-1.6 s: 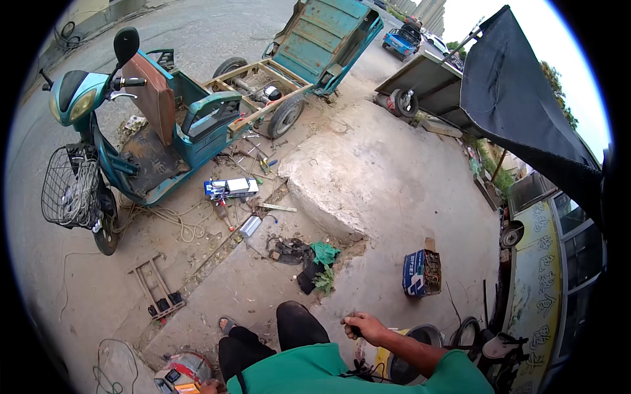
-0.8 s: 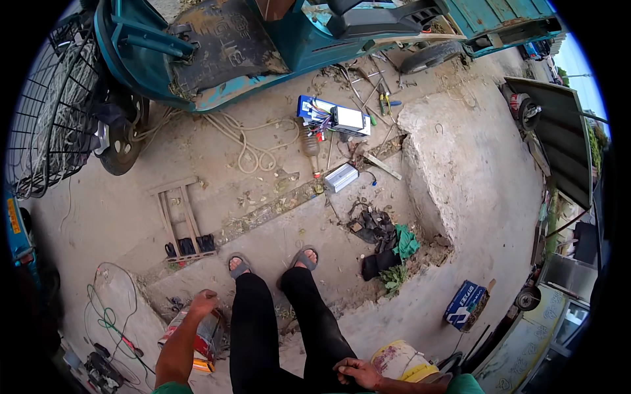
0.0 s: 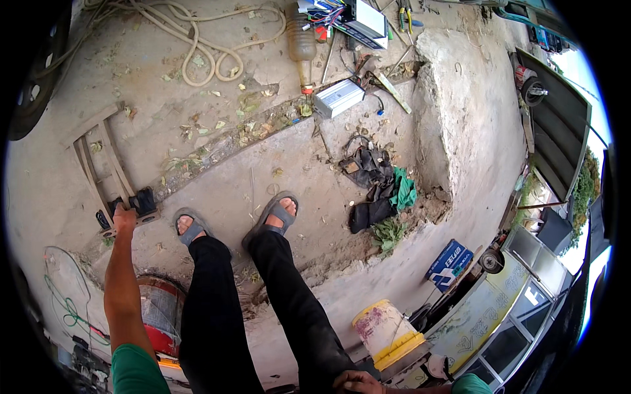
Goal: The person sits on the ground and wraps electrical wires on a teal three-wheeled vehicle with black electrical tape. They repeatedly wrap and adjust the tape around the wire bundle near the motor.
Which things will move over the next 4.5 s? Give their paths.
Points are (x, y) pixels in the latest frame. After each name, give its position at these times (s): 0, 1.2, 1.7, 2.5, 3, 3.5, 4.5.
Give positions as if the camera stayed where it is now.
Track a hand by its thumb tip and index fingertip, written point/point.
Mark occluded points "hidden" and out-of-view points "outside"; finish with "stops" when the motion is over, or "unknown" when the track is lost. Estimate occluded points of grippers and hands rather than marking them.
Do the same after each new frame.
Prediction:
small folding stool with black straps: (114, 177) (155, 345) (205, 329) (466, 265) (491, 149) (490, 99) (460, 73)
roll of black electrical tape: hidden (397, 352) (520, 259) (569, 116) (557, 91) hidden hidden
left hand: (135, 208)/(128, 206) (152, 392)/(127, 361) (203, 350)/(191, 347) (481, 266)/(478, 273) (503, 173)/(500, 177) (489, 132)/(486, 136) (460, 123)/(455, 125)
right hand: (344, 383)/(333, 384) (401, 337)/(389, 343) (522, 237)/(516, 239) (565, 104)/(565, 105) (552, 78)/(550, 82) (516, 103)/(507, 99) (491, 74)/(482, 72)

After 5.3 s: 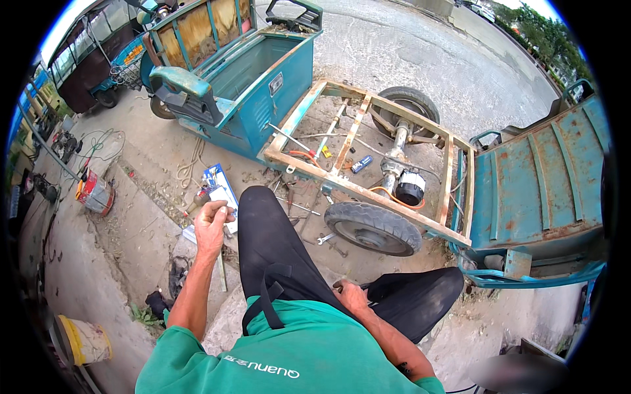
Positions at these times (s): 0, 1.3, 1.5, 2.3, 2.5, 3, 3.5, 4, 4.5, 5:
roll of black electrical tape: hidden hidden (430, 227) (452, 233) (454, 234) (452, 223) (448, 238) (432, 225) hidden hidden
orange motor cable with colored wires and white connector: (375, 188) (375, 188) (375, 188) (369, 195) (367, 195) (388, 173) (401, 201) (397, 195) (398, 206) (395, 202)
left hand: (224, 208)/(226, 202) (348, 198)/(347, 201) (356, 184)/(355, 186) (351, 202)/(349, 199) (351, 200)/(348, 198) (393, 175)/(388, 176) (425, 217)/(426, 215) (388, 215)/(391, 211) (407, 272)/(409, 265) (416, 267)/(426, 257)
right hand: (331, 290)/(337, 288) (400, 220)/(402, 221) (413, 228)/(413, 227) (434, 238)/(434, 231) (437, 238)/(438, 234) (438, 229)/(436, 224) (429, 243)/(431, 236) (416, 228)/(419, 221) (358, 240)/(364, 239) (379, 191)/(380, 200)

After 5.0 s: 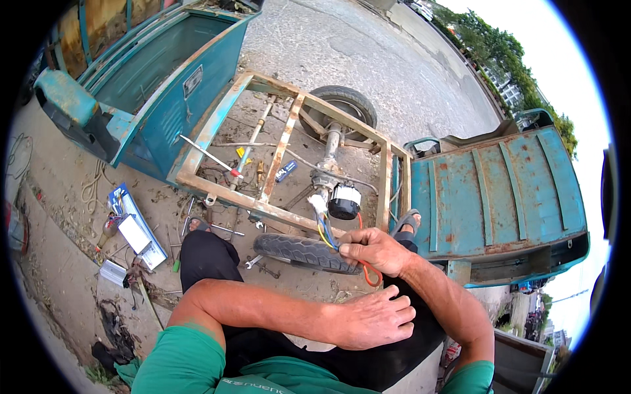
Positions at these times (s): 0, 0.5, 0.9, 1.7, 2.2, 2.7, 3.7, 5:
roll of black electrical tape: hidden hidden hidden hidden hidden hidden (382, 220) (388, 239)
orange motor cable with colored wires and white connector: (357, 260) (377, 241) (389, 231) (387, 238) (394, 228) (395, 226) (406, 229) (402, 236)
left hand: (391, 334)/(400, 324) (377, 224)/(370, 221) (372, 202)/(377, 204) (372, 201)/(373, 202) (367, 195)/(374, 194) (369, 204)/(369, 200) (374, 227)/(371, 210) (381, 252)/(392, 230)
right hand: (339, 250)/(337, 256) (374, 239)/(367, 232) (397, 221)/(390, 218) (382, 234)/(375, 236) (398, 230)/(391, 227) (394, 225)/(388, 219) (400, 226)/(384, 216) (406, 236)/(387, 232)

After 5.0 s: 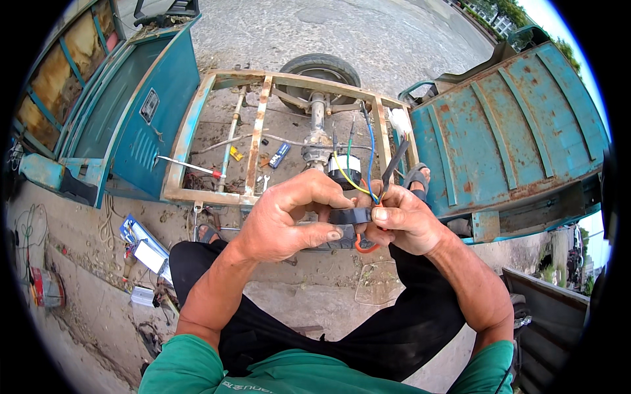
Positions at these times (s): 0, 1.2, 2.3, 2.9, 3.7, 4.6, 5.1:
roll of black electrical tape: (350, 216) (352, 195) (345, 202) (344, 186) (290, 164) (313, 195) (284, 169)
orange motor cable with colored wires and white connector: (378, 206) (382, 195) (377, 205) (373, 196) (351, 197) (366, 194) (364, 205)
left hand: (340, 236)/(347, 205) (330, 204)/(332, 192) (315, 192)/(312, 187) (335, 197)/(343, 184) (295, 168)/(302, 163) (339, 203)/(327, 179) (303, 175)/(295, 156)
right hand: (374, 208)/(356, 205) (357, 200)/(363, 188) (351, 217)/(362, 206) (349, 198)/(357, 192) (346, 194)/(345, 216) (366, 162)/(356, 171) (354, 198)/(363, 195)

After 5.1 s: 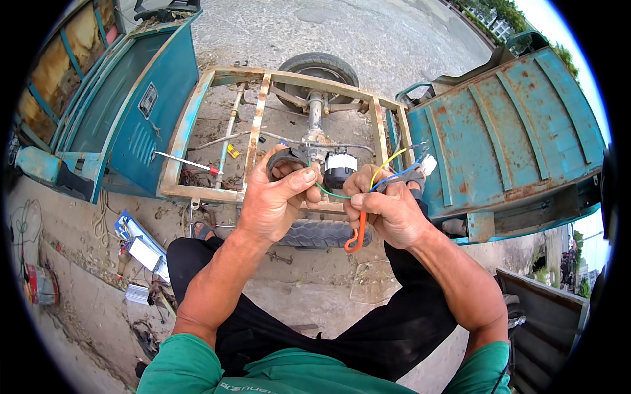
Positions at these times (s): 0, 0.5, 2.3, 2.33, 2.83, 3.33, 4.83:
roll of black electrical tape: (287, 165) (288, 166) (336, 205) (336, 205) (341, 205) (337, 182) (341, 202)
orange motor cable with colored wires and white connector: (366, 202) (361, 212) (362, 205) (362, 205) (367, 199) (352, 205) (359, 205)
left hand: (307, 171)/(299, 152) (308, 171)/(307, 168) (343, 227)/(343, 193) (343, 227)/(343, 194) (345, 227)/(344, 203) (321, 188)/(327, 184) (344, 211)/(327, 217)
right hand: (356, 195)/(365, 193) (365, 210)/(362, 200) (360, 203)/(361, 187) (360, 203)/(361, 189) (364, 195)/(363, 192) (350, 203)/(357, 199) (355, 200)/(359, 193)

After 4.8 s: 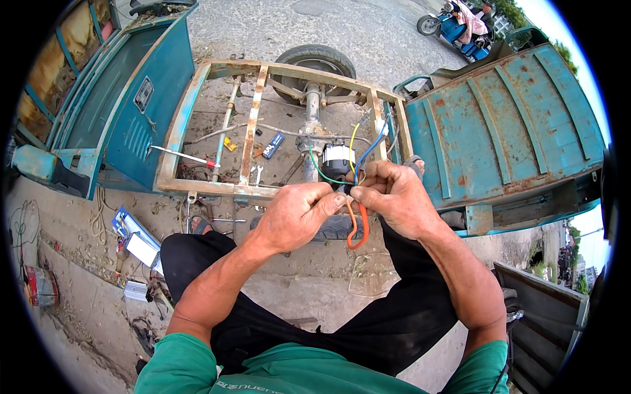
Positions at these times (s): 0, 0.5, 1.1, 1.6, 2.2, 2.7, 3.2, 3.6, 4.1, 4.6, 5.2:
roll of black electrical tape: (340, 193) (340, 191) (342, 199) (339, 177) (330, 175) (339, 180) (337, 216) (346, 229) (342, 210) (346, 214) (344, 189)
orange motor cable with colored wires and white connector: (359, 196) (362, 194) (353, 197) (353, 195) (348, 196) (350, 201) (348, 208) (354, 209) (357, 212) (360, 218) (355, 212)
left hand: (343, 202)/(326, 208) (327, 214)/(334, 194) (340, 223)/(340, 195) (338, 200)/(328, 192) (331, 192)/(327, 192) (334, 191)/(332, 191) (335, 199)/(331, 200) (331, 220)/(336, 208) (340, 205)/(337, 203) (339, 204)/(336, 201) (336, 215)/(336, 200)
right hand: (354, 191)/(358, 184) (355, 182)/(357, 180) (348, 184)/(343, 186) (348, 184)/(341, 184) (340, 191)/(339, 176) (344, 194)/(349, 183) (344, 202)/(353, 196) (351, 200)/(359, 192) (353, 207)/(355, 201) (351, 213)/(363, 207) (352, 191)/(359, 191)

